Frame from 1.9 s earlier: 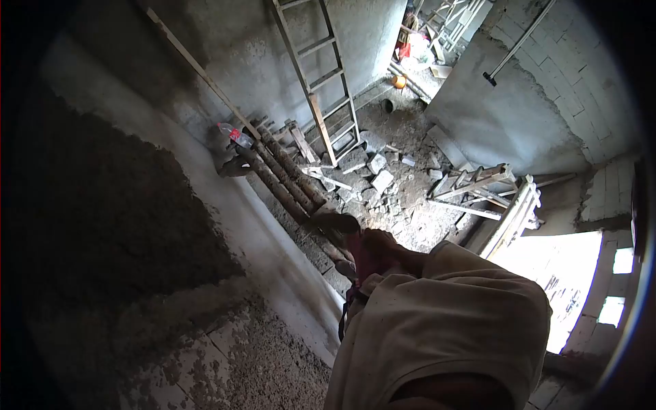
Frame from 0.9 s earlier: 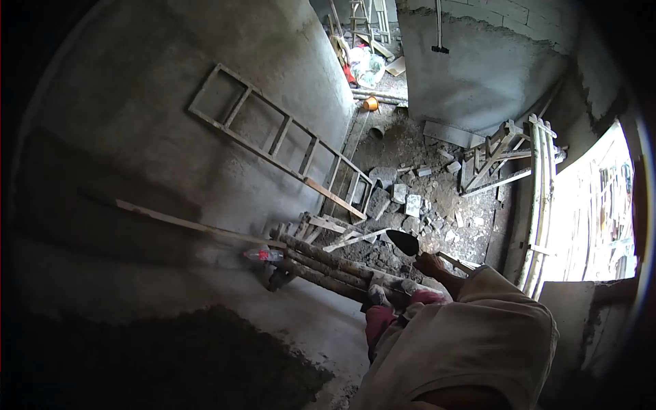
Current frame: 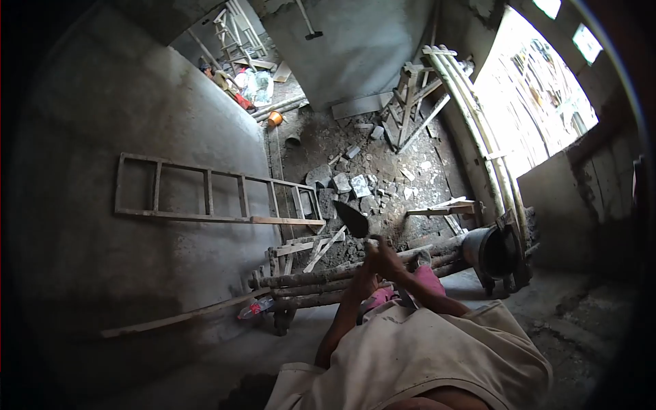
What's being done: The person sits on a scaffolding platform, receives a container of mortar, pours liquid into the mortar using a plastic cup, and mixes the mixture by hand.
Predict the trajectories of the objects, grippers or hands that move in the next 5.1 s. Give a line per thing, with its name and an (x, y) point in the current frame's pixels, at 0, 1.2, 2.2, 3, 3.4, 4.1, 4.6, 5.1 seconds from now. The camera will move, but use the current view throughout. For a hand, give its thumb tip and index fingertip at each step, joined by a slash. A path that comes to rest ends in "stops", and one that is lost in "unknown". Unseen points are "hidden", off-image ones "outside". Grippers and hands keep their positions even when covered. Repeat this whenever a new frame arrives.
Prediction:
wooden-handled masonry trowel: (357, 227) (380, 226) (448, 198) (449, 209) (451, 214) (453, 220) (444, 197) (427, 187)
left hand: (369, 256)/(380, 253) (380, 225)/(381, 232) (450, 199)/(451, 202) (452, 211)/(451, 211) (456, 216)/(456, 212) (457, 214)/(454, 210) (448, 197)/(437, 188) (427, 182)/(428, 183)
right hand: (370, 254)/(373, 240) (499, 250)/(496, 252) (494, 241)/(490, 244) (498, 246)/(495, 247) (497, 244)/(492, 246) (483, 229)/(487, 225) (485, 218)/(486, 212) (487, 218)/(485, 214)

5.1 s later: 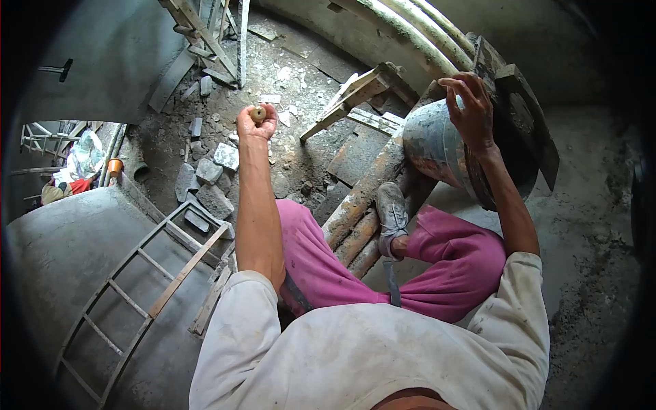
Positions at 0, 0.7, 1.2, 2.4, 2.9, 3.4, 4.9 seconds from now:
wooden-handled masonry trowel: (257, 114) (227, 114) (227, 117) (187, 157) (187, 156) (190, 156) (200, 149)
left hand: (250, 105)/(256, 104) (220, 106)/(224, 105) (220, 110)/(224, 109) (191, 148)/(201, 144) (192, 146)/(202, 143) (193, 147)/(203, 144) (198, 147)/(209, 149)

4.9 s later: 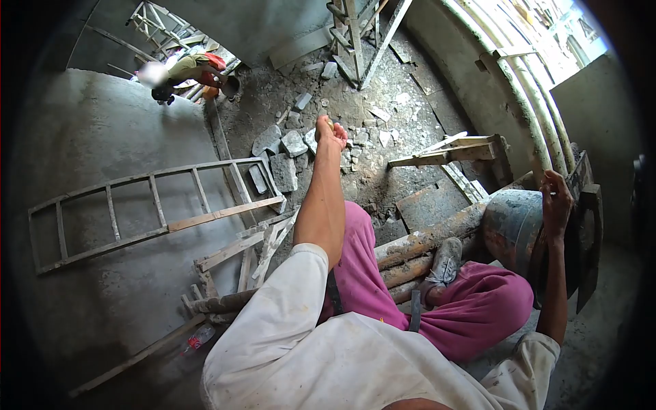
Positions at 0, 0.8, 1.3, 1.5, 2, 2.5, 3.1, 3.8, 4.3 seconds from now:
wooden-handled masonry trowel: (326, 117) (266, 116) (259, 132) (269, 133) (285, 130) (295, 123) (309, 113) stops
left hand: (324, 114)/(333, 122) (242, 117)/(252, 122) (237, 129)/(245, 136) (237, 128)/(245, 133) (252, 124)/(261, 128) (300, 121)/(293, 117) (363, 162)/(385, 155) (338, 188)/(331, 193) (357, 209)/(357, 186)

